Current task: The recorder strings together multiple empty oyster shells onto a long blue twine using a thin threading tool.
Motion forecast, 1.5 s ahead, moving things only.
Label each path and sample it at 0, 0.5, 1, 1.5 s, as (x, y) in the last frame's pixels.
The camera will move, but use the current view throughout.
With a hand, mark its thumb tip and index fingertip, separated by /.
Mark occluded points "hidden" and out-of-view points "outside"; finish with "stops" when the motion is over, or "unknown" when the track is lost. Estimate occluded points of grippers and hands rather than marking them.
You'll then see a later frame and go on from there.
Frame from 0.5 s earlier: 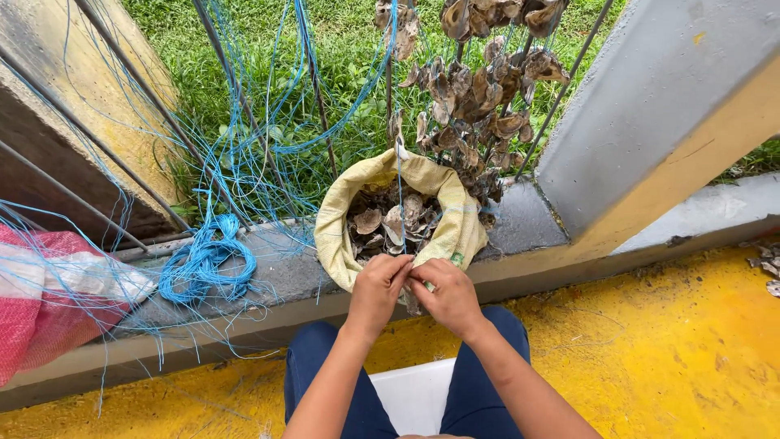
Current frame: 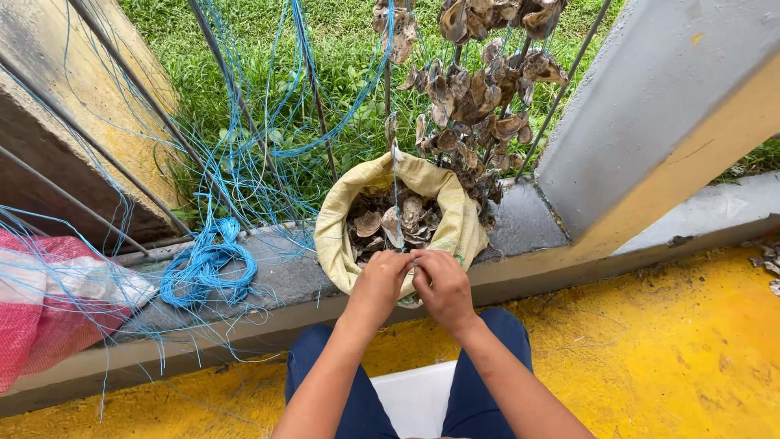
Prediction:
left hand: (409, 267)/(412, 256) (400, 258)/(400, 257) (399, 273)/(406, 264) (394, 275)/(406, 263)
right hand: (418, 269)/(417, 262) (415, 270)/(416, 260) (419, 275)/(413, 278) (427, 286)/(419, 286)

